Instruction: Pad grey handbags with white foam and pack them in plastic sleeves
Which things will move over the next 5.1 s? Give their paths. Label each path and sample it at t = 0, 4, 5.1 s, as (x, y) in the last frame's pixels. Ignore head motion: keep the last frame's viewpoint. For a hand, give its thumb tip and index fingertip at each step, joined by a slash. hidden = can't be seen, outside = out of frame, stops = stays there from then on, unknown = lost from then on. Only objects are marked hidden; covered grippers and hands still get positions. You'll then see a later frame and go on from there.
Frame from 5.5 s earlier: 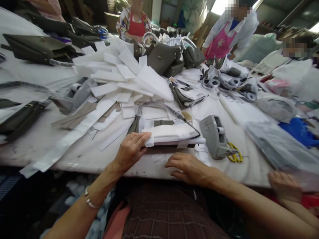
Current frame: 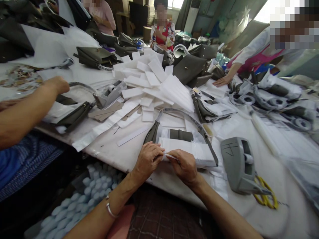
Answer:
left hand: (162, 154)/(165, 155) (167, 160)/(170, 153) (165, 158)/(169, 152)

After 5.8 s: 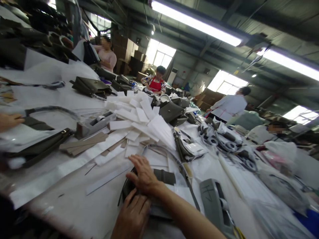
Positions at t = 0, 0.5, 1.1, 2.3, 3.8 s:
grey handbag wrapped in white foam: (164, 189) (163, 185) (165, 189) (162, 220) (148, 184)
left hand: (148, 209)/(154, 201) (137, 212)/(147, 206) (135, 213)/(143, 200) (124, 222)/(135, 192) (114, 149)/(112, 145)
right hand: (128, 175)/(130, 159) (129, 168)/(131, 156) (141, 220)/(143, 195) outside (156, 227)/(152, 209)

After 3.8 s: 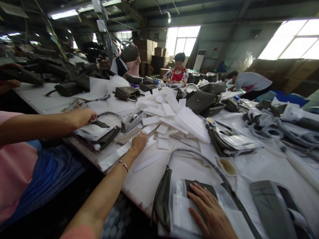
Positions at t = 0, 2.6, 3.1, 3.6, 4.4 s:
brown paper hang tag with string: hidden hidden (155, 107) (164, 125) (174, 175)

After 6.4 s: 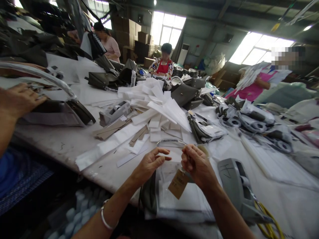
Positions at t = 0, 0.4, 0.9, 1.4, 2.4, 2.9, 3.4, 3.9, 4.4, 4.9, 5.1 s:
grey handbag wrapped in white foam: (178, 195) (174, 186) (172, 181) (176, 189) (176, 191) (176, 190) (176, 190) (174, 191) stops
brown paper hang tag with string: (178, 184) (173, 166) (164, 162) (169, 160) (162, 162) (166, 154) (165, 154) (160, 150) (156, 148) (153, 149) (152, 148)
left hand: (165, 157)/(168, 154) (154, 152)/(159, 153) (154, 151)/(157, 152) (154, 149)/(152, 153) (156, 154)/(153, 155) (156, 151)/(153, 153) (157, 151)/(154, 153) (158, 150)/(160, 151) (154, 144)/(157, 142) (154, 147)/(157, 145) (153, 147)/(155, 142)
right hand: (186, 146)/(184, 152) (160, 157)/(160, 158) (155, 155)/(156, 157) (162, 157)/(160, 153) (155, 155)/(161, 159) (172, 156)/(169, 154) (166, 154)/(167, 155) (160, 152)/(160, 152) (160, 146)/(159, 147) (148, 153)/(150, 152) (154, 149)/(157, 150)

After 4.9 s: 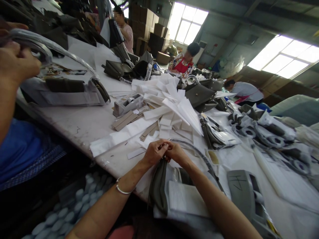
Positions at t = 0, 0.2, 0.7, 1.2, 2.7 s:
brown paper hang tag with string: (165, 147) (164, 146) (164, 146) (162, 143) (159, 141)
left hand: (167, 145)/(169, 143) (165, 144)/(167, 140) (167, 147)/(166, 151) (160, 137)/(158, 141) (164, 138)/(161, 144)
right hand: (160, 150)/(161, 149) (166, 147)/(168, 149) (168, 147)/(169, 148) (168, 149)/(167, 149) (168, 152)/(165, 150)

